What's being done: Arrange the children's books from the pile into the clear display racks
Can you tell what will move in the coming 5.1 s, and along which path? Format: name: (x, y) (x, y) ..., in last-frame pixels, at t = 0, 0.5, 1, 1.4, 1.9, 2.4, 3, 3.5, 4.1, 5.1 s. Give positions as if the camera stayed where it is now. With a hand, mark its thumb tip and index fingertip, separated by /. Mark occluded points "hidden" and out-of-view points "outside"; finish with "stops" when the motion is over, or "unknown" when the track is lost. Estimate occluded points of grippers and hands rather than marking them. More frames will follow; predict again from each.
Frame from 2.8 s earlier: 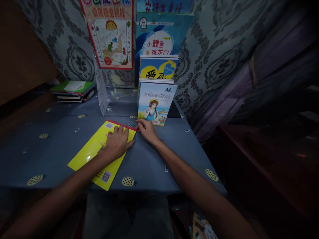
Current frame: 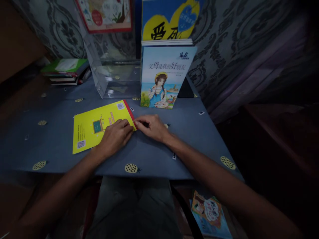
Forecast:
yellow workbook with red stripe: (103, 125) (104, 124) (107, 129) (107, 132) (105, 131) (105, 131) (106, 130) (105, 129) (105, 130) (107, 131)
left hand: (132, 131)/(132, 131) (94, 146)/(96, 133) (104, 162)/(107, 150) (108, 165)/(113, 154) (111, 163)/(114, 152) (107, 161)/(114, 153) (106, 162)/(115, 154) (104, 153)/(110, 144) (112, 156)/(107, 155) (91, 132)/(93, 128)
right hand: (136, 123)/(132, 124) (133, 130)/(131, 130) (140, 118)/(136, 119) (135, 119)/(134, 116) (131, 119)/(130, 114) (128, 126)/(125, 125) (124, 135)/(121, 134) (121, 143)/(118, 139) (123, 142)/(119, 140) (111, 164)/(119, 155)

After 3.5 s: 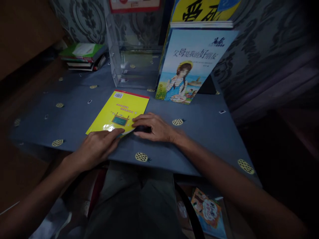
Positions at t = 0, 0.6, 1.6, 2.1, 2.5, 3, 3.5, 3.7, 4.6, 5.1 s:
yellow workbook with red stripe: (120, 116) (119, 118) (121, 119) (120, 119) (121, 119) (127, 114) (130, 112) stops
left hand: (117, 139)/(124, 132) (125, 143)/(120, 142) (105, 119)/(106, 115) (105, 119)/(107, 115) (106, 120)/(108, 116) (113, 120)/(114, 114) (116, 117)/(117, 112) stops
right hand: (134, 132)/(131, 128) (135, 132)/(131, 130) (123, 151)/(130, 144) (122, 158)/(127, 147) (128, 154)/(129, 146) (139, 144)/(139, 140) (143, 140)/(143, 135) (144, 139)/(143, 134) (144, 139)/(142, 133) (143, 139)/(141, 133)

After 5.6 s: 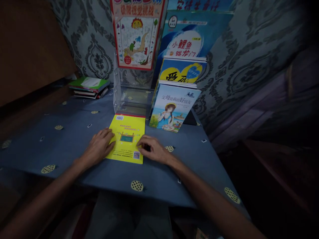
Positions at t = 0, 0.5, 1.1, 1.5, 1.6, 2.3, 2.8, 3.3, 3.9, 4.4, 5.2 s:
yellow workbook with red stripe: (126, 137) (124, 137) (124, 137) (124, 136) (125, 137) (123, 136) (123, 137) (124, 137) (132, 123) (132, 115) (125, 136)
left hand: (114, 141)/(115, 137) (126, 156)/(136, 152) (116, 162)/(124, 159) (104, 147)/(108, 142) (105, 147)/(109, 142) (109, 132)/(108, 129) (112, 128)/(112, 125) (110, 134)/(115, 128) (116, 116)/(111, 124) (109, 107)/(112, 117) (111, 132)/(112, 131)
right hand: (139, 148)/(137, 148) (142, 142)/(139, 137) (141, 143)/(139, 138) (139, 146)/(137, 138) (138, 148)/(136, 138) (138, 149)/(135, 138) (138, 150)/(134, 139) (137, 147)/(136, 140) (161, 123)/(140, 130) (148, 135)/(142, 135) (141, 140)/(141, 138)

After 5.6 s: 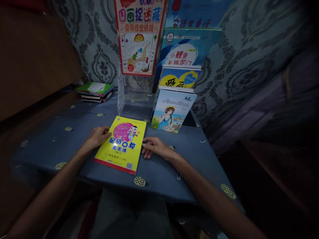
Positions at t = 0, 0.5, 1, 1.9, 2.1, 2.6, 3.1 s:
left hand: (112, 134)/(112, 133) (123, 137)/(123, 129) (123, 138)/(122, 130) (120, 159)/(129, 153) (115, 161)/(123, 156) (120, 158)/(126, 157) (119, 153)/(122, 156)
right hand: (139, 145)/(141, 144) (142, 141)/(144, 141) (144, 140)/(143, 137) (151, 134)/(148, 133) (151, 135)/(148, 133) (147, 139)/(143, 138) (147, 139)/(144, 138)

